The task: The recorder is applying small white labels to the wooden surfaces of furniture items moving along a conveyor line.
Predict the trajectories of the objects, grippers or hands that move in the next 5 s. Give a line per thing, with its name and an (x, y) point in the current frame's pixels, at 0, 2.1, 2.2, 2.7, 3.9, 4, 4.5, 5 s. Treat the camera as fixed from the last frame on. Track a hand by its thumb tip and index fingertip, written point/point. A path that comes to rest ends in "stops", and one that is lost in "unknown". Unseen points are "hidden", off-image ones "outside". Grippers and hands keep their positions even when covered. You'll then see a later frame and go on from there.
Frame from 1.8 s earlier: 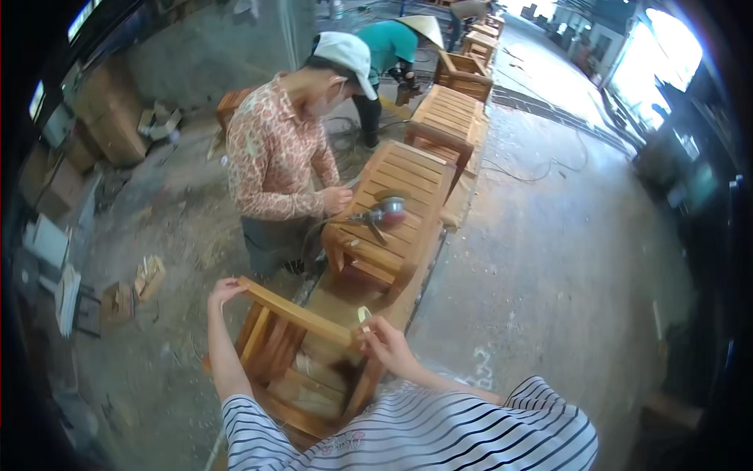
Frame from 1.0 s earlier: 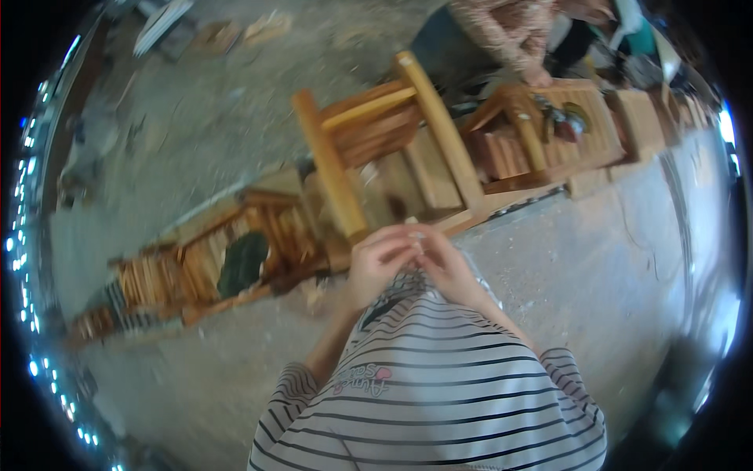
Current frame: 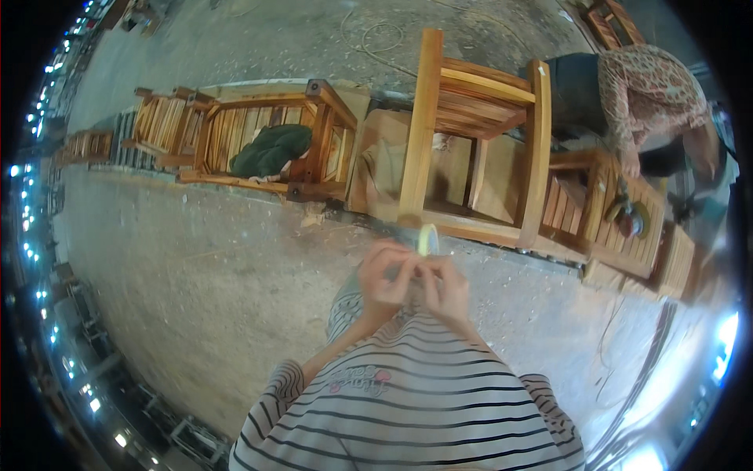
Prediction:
roll of masking tape: (428, 240) (492, 43) (490, 62) (485, 80) outside (437, 3) (397, 85) (360, 94)
small white tape label: hidden hidden hidden hidden hidden hidden (562, 102) (531, 113)
left hand: (412, 259)/(409, 259) (336, 75)/(332, 70) (341, 81)/(338, 73) (305, 54)/(299, 52) (548, 92)/(568, 108) (544, 95)/(561, 109) (544, 83)/(561, 103) (554, 102)/(574, 123)
right hand: (423, 266)/(426, 262) (475, 49)/(481, 51) (476, 62)/(481, 65) (467, 80)/(472, 78) outside outside/(423, 1) (392, 88)/(384, 98) (415, 102)/(391, 110)

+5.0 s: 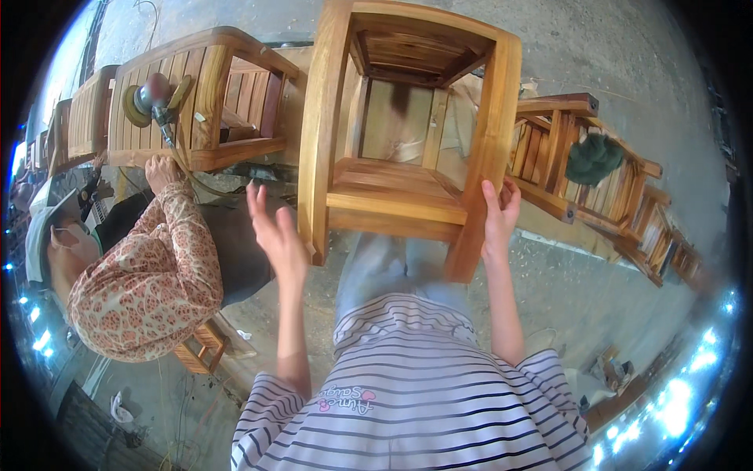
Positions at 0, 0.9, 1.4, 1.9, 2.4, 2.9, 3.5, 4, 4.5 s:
roll of masking tape: (534, 199) (585, 189) (582, 184) (613, 191) (508, 138) (451, 136) (581, 155) hidden hidden
slatted wooden side table: (406, 135) (421, 126) (410, 117) (367, 132) (360, 139) (440, 135) (467, 150) (439, 147) (387, 153)
slatted wooden side table: (571, 165) (573, 164) (576, 173) (580, 181) stops
small white tape label: (331, 180) (478, 110) (458, 108) (279, 106) hidden hidden (349, 119) hidden hidden
left hand: (292, 208)/(258, 187) (503, 170)/(473, 116) (481, 164)/(461, 110) (325, 132)/(283, 110) (272, 138)/(255, 127) (362, 154)/(330, 141) (359, 119)/(344, 116) (307, 114)/(313, 120) (262, 130)/(269, 128)
right hand: (486, 182)/(502, 176) (569, 186)/(575, 179) (577, 193)/(581, 187) (606, 201)/(609, 197) (512, 154)/(518, 140) (435, 158)/(455, 122) (572, 157)/(582, 144) (569, 143)/(562, 144) (487, 140)/(478, 149)

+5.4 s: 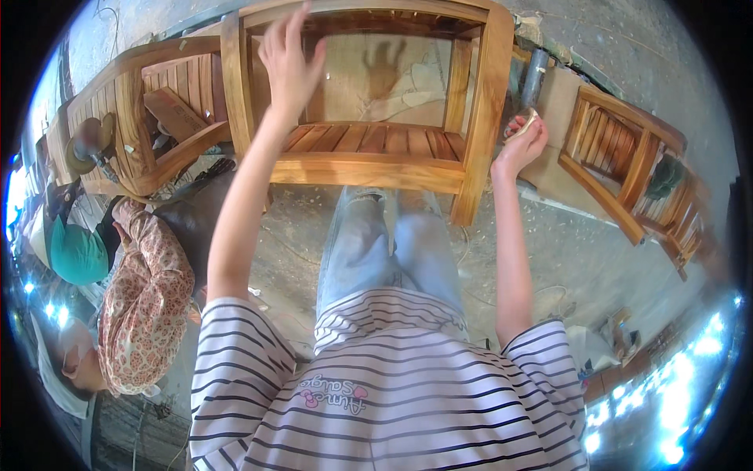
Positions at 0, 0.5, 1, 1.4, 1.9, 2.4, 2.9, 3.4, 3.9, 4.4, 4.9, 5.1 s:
roll of masking tape: (524, 125) (511, 119) (501, 110) (473, 93) (380, 96) (287, 109) (311, 147) (447, 173) (426, 159) (515, 141) (561, 173) (563, 168)
slatted wooden side table: (367, 100) (367, 100) (367, 100) (367, 100) (367, 100) (355, 85) (361, 107) (401, 109) (377, 116) (363, 117) (378, 119) (378, 119)
small white tape label: hidden (393, 171) (251, 177) (413, 209) hidden hidden hidden hidden hidden hidden hidden hidden
left hand: (331, 44)/(312, 12) (400, 203)/(401, 176) (298, 179)/(268, 168) (421, 230)/(422, 201) (405, 169)/(410, 145) (258, 211)/(240, 208) (241, 198)/(230, 194) (241, 141)/(250, 112) (243, 155)/(210, 133) outside (481, 317)/(508, 297) (507, 287)/(539, 269)
right hand: (535, 121)/(532, 116) (511, 121)/(519, 112) (500, 111)/(506, 99) (471, 98)/(477, 83) (372, 84)/(369, 70) (258, 93)/(286, 83) (314, 101)/(335, 100) (607, 96)/(485, 110) (526, 129)/(458, 126) (541, 129)/(526, 121) (576, 167)/(580, 161) (577, 164)/(583, 155)

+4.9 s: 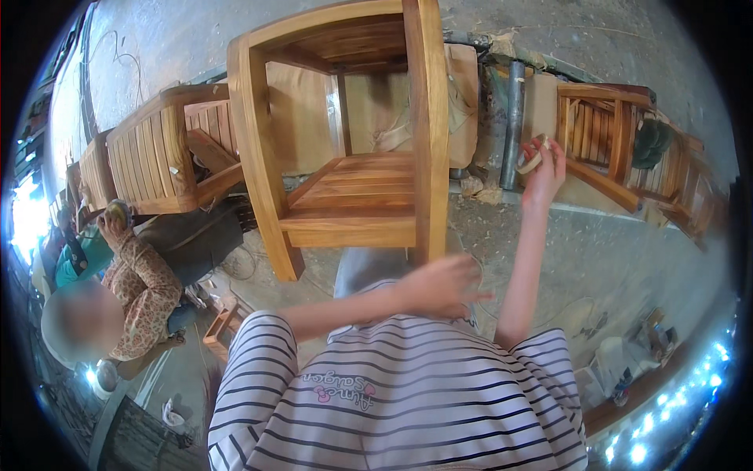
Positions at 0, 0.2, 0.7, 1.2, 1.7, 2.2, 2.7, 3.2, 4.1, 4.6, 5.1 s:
roll of masking tape: (532, 157) (531, 151) (528, 153) (489, 191) (472, 203) (466, 198) (461, 193) (438, 286) (416, 297) (362, 278) (395, 156)
slatted wooden side table: (347, 135) (347, 135) (347, 135) (347, 135) (347, 135) (347, 135) (350, 156) (345, 178) stops
small white tape label: hidden hidden hidden (372, 204) hidden hidden hidden (355, 270) stops
left hand: (470, 311)/(495, 286) (477, 262)/(505, 235) (484, 295)/(510, 279) (370, 195)/(367, 186) (419, 285)/(409, 261) (351, 242)/(343, 233) (350, 226)/(335, 226) (410, 311)/(402, 300) (420, 321)/(417, 315) (244, 281)/(244, 275) (274, 160)/(272, 138)
right hand: (544, 146)/(548, 140) (541, 141)/(547, 132) (537, 147)/(542, 135) (500, 182)/(498, 168) (480, 191)/(477, 177) (443, 188)/(450, 170) (466, 180)/(468, 164) (448, 303)/(441, 287) (428, 313)/(424, 291) (373, 295)/(374, 294) (380, 137)/(392, 120)

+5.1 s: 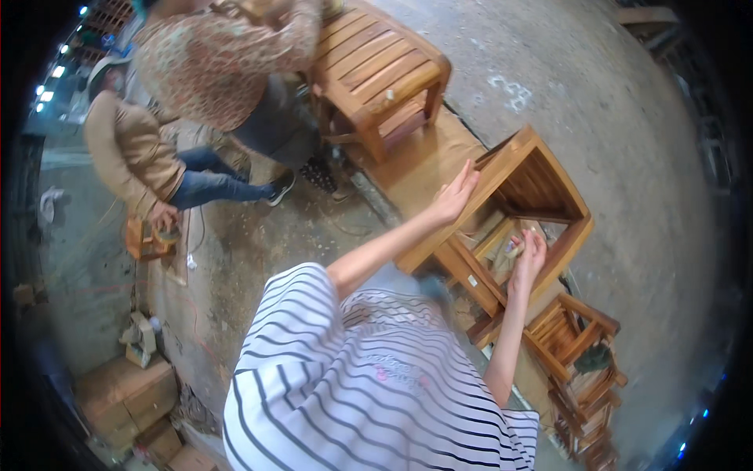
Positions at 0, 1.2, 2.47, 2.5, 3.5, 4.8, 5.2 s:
roll of masking tape: (518, 246) (562, 285) (519, 304) (517, 307) (504, 323) (537, 277) (537, 284)
slatted wooden side table: (500, 230) (517, 242) (486, 226) (486, 226) (486, 226) (495, 215) (525, 179)
left hand: (479, 178)/(467, 161) (454, 154)/(440, 157) (566, 266)/(576, 258) (560, 274)/(571, 267) (554, 260)/(554, 240) (471, 104)/(455, 121) (482, 65)/(471, 69)
right hand: (530, 232)/(531, 230) (593, 288)/(581, 284) (529, 306)/(523, 305) (528, 310)/(522, 309) (511, 327)/(511, 327) (564, 282)/(556, 275) (586, 258)/(582, 251)

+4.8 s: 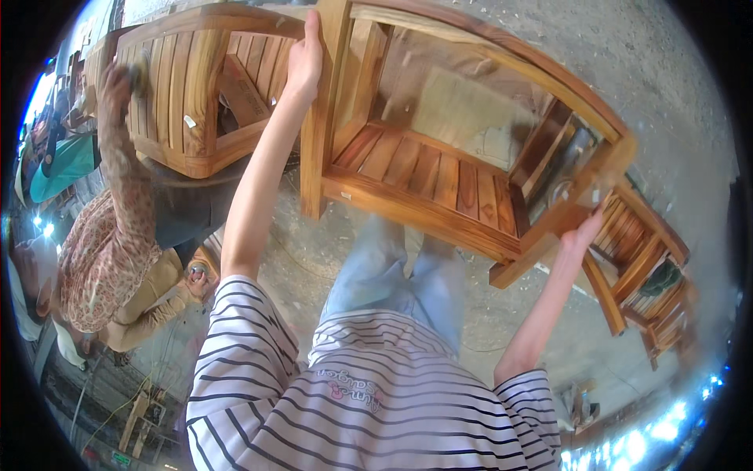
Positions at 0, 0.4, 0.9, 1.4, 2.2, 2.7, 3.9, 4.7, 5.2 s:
roll of masking tape: (562, 195) (561, 211) (558, 234) (554, 258) (576, 306) (571, 297) (568, 299) (579, 325) (598, 354)
slatted wooden side table: (453, 141) (468, 74) (439, 125) (432, 154) (431, 142) stops
left hand: (308, 15)/(324, 39) outside (219, 147)/(255, 131) (290, 83)/(256, 64) (565, 228)/(576, 214) (563, 253)/(569, 243) (571, 179)/(569, 172) (566, 175)/(569, 169) (562, 179)/(565, 166)
right hand: (604, 200)/(591, 186) (630, 172)/(623, 153) (577, 253)/(577, 245) (552, 269)/(556, 261) (568, 321)/(577, 308) (562, 314)/(574, 298) (561, 315)/(574, 298) (573, 338)/(589, 322) (594, 362)/(613, 346)

